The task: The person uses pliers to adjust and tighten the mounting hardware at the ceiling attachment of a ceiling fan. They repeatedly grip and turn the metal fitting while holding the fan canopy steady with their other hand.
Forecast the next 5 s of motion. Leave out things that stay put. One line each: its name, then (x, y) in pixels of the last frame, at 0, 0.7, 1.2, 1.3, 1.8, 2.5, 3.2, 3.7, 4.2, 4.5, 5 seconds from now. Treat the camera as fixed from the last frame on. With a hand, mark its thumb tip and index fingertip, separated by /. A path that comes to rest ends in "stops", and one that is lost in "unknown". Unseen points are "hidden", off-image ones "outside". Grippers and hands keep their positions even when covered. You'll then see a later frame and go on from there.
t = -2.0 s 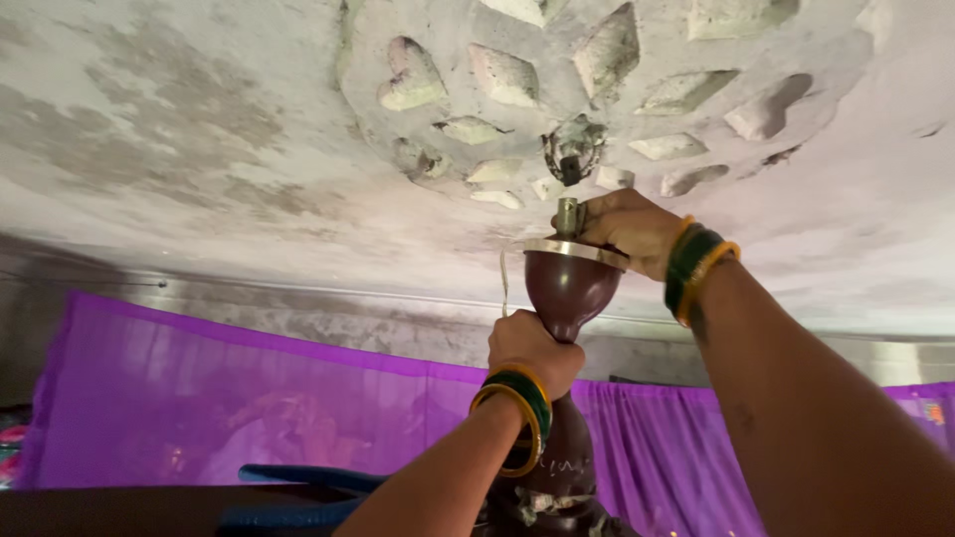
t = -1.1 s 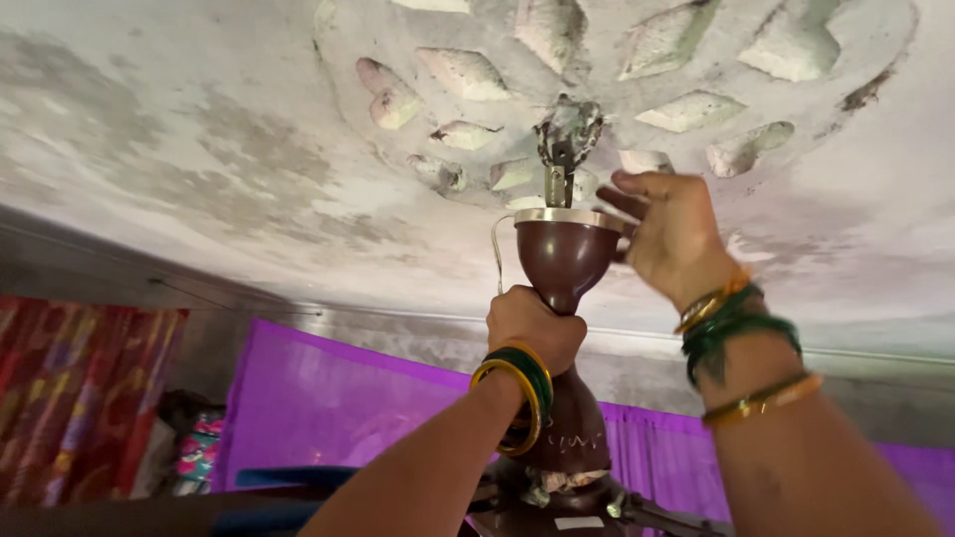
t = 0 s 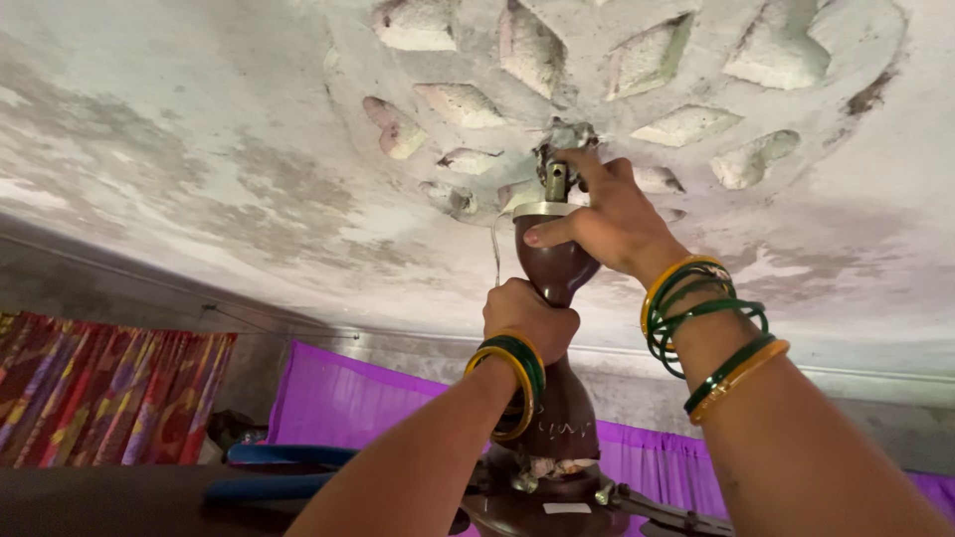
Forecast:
small metal bolt: hidden hidden hidden hidden hidden hidden (606, 195) (571, 165) (566, 163) hidden hidden
right hand: (537, 244)/(560, 152) (536, 236)/(564, 164) (534, 243)/(565, 161) (535, 241)/(564, 163) (553, 206)/(602, 138) (595, 516)/(626, 493) (628, 186)/(631, 176) (572, 152)/(579, 145) (572, 152)/(577, 143) (564, 168)/(551, 164) (545, 168)/(555, 146)

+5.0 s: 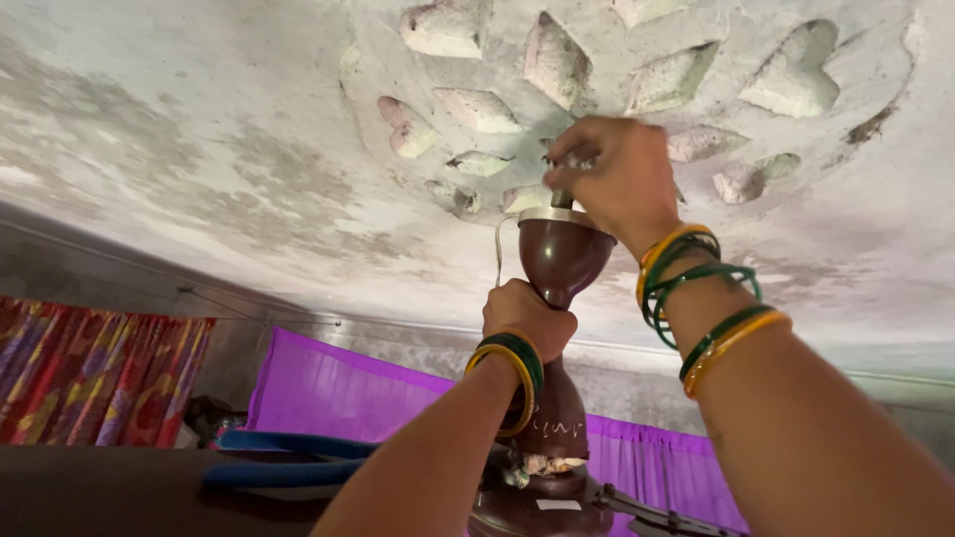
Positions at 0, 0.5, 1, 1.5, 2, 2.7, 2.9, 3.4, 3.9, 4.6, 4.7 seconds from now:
brown ceiling fan: (552, 407) (548, 403) (543, 408) (532, 412) (551, 404) (542, 397) (535, 406) stops
left hand: (559, 321)/(549, 319) (557, 318)/(542, 316) (554, 321)/(546, 321) (562, 328)/(551, 328) (584, 312)/(527, 330) (448, 169)/(461, 164) (411, 176)/(439, 171) (410, 187)/(450, 183) (414, 207)/(443, 198) (501, 186)/(515, 181) (528, 173)/(533, 174)
right hand: (556, 172)/(566, 151) (545, 165)/(559, 179) (551, 172)/(563, 177) (554, 172)/(562, 174) (553, 168)/(561, 172) (568, 160)/(587, 153) (466, 186)/(456, 168) (450, 212)/(438, 202) (446, 234)/(431, 223) (527, 164)/(527, 161) (544, 161)/(544, 160)

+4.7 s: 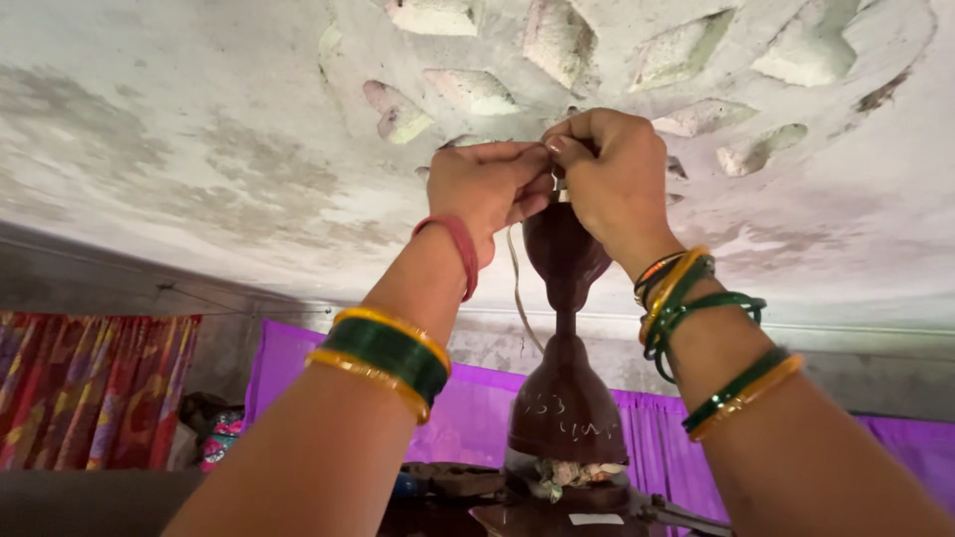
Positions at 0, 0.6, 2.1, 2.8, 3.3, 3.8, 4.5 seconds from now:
brown ceiling fan: (566, 400) (580, 401) (574, 403) (586, 399) (581, 401) (580, 406) (573, 403)
left hand: (543, 155)/(547, 156) (570, 152)/(574, 147) (554, 181)/(581, 162) (579, 162)/(578, 152) (560, 164)/(567, 130) (580, 176)/(573, 168) (576, 163)/(578, 156)
right hand: (561, 142)/(560, 140) (615, 160)/(615, 169) (604, 182)/(584, 175) (661, 148)/(644, 145) (611, 161)/(603, 146) (609, 175)/(600, 176) (594, 184)/(580, 181)

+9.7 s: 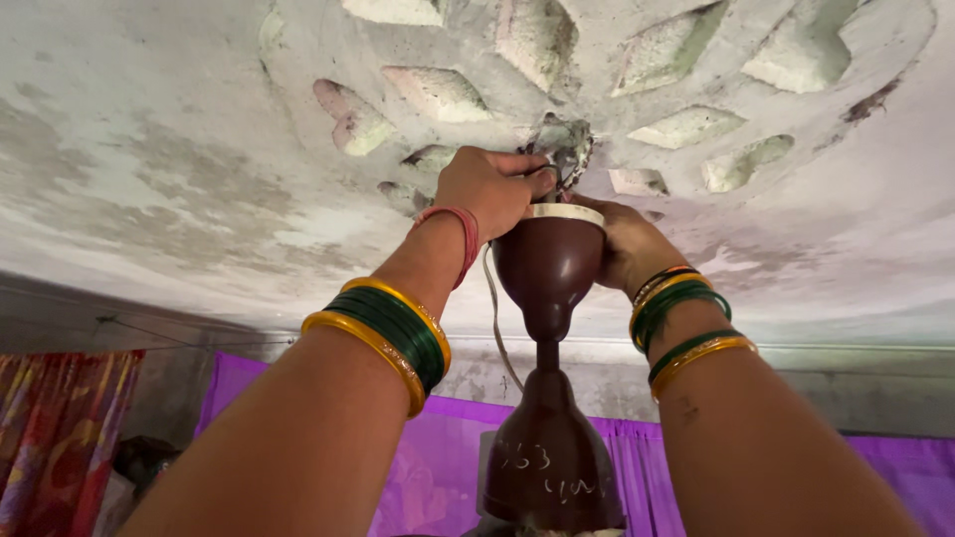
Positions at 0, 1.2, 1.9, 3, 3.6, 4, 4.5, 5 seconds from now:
left hand: (551, 179)/(545, 167) (551, 178)/(545, 166) (552, 179)/(546, 164) (582, 196)/(554, 165) (563, 196)/(552, 163) (566, 197)/(552, 164) (562, 199)/(551, 164) (550, 192)/(547, 163)

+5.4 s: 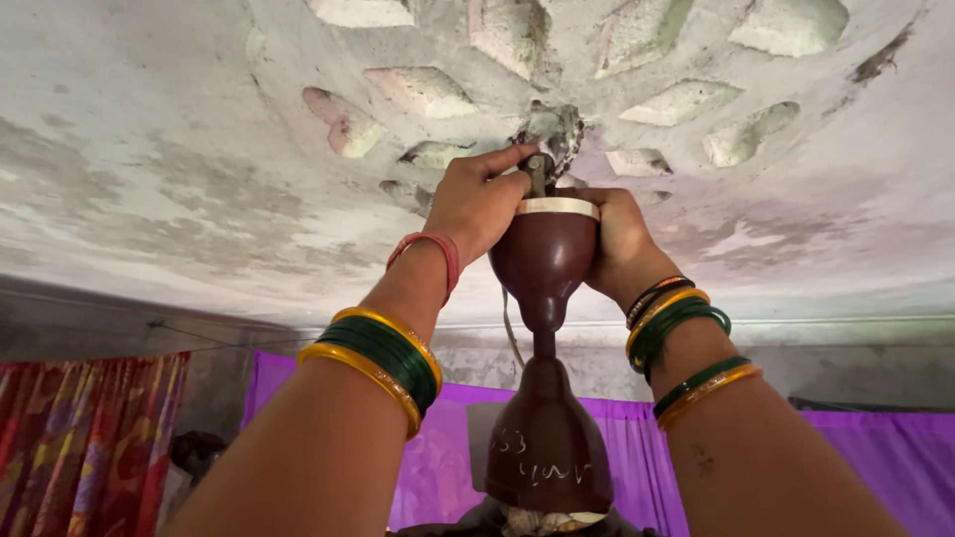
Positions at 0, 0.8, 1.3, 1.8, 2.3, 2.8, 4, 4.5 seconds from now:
left hand: (521, 182)/(536, 153) (521, 184)/(537, 153) (520, 188)/(536, 155) (516, 183)/(531, 153) (513, 184)/(530, 154) (511, 186)/(529, 153) (535, 156)/(537, 150) (541, 158)/(539, 149)
right hand: (577, 186)/(545, 188) (577, 186)/(548, 183) (577, 190)/(551, 188) (552, 186)/(540, 181) (568, 176)/(553, 184) (564, 178)/(546, 183) (559, 177)/(544, 176) (575, 175)/(561, 183)

